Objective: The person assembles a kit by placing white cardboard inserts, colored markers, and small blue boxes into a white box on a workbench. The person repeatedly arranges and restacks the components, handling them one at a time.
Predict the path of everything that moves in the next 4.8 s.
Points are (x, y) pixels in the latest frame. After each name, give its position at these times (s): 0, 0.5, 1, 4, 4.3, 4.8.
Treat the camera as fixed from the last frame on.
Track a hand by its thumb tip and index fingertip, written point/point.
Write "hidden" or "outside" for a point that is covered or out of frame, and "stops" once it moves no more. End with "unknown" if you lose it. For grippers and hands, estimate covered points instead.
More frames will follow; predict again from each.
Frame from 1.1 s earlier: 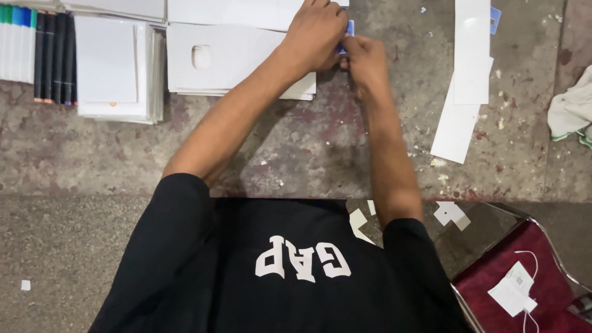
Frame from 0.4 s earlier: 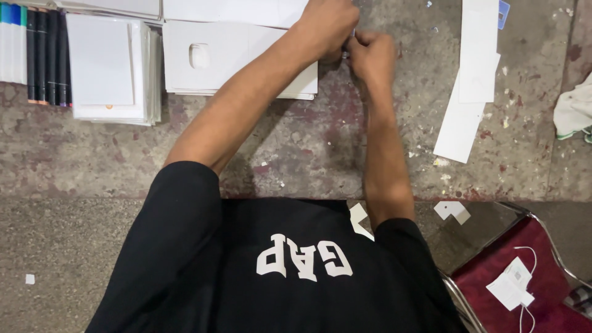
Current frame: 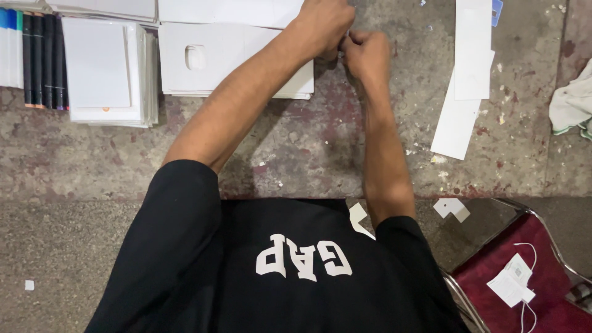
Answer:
small blue box: (341, 45) (338, 46) (335, 44) (329, 47) stops
right hand: (346, 36)/(344, 43) (343, 37)/(342, 47) (343, 34)/(339, 38) outside (357, 5)/outside outside

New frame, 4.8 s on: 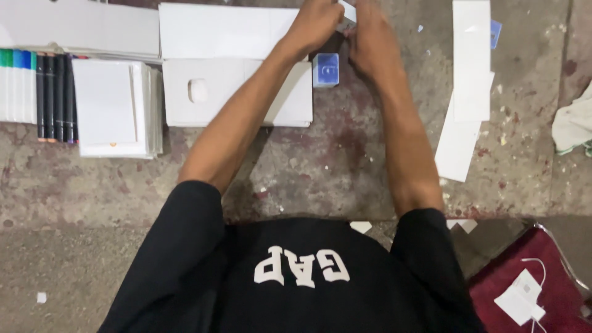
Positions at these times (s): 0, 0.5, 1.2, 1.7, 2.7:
small blue and white box: (347, 12) (364, 14) (359, 9) (351, 14) hidden
left hand: (338, 15)/(345, 12) (346, 32)/(359, 2) (342, 32)/(351, 5) (342, 31)/(354, 3) (358, 32)/(364, 17)
right hand: (348, 32)/(356, 5) (352, 19)/outside (366, 28)/(366, 4) (363, 48)/(364, 17) (356, 25)/(362, 3)

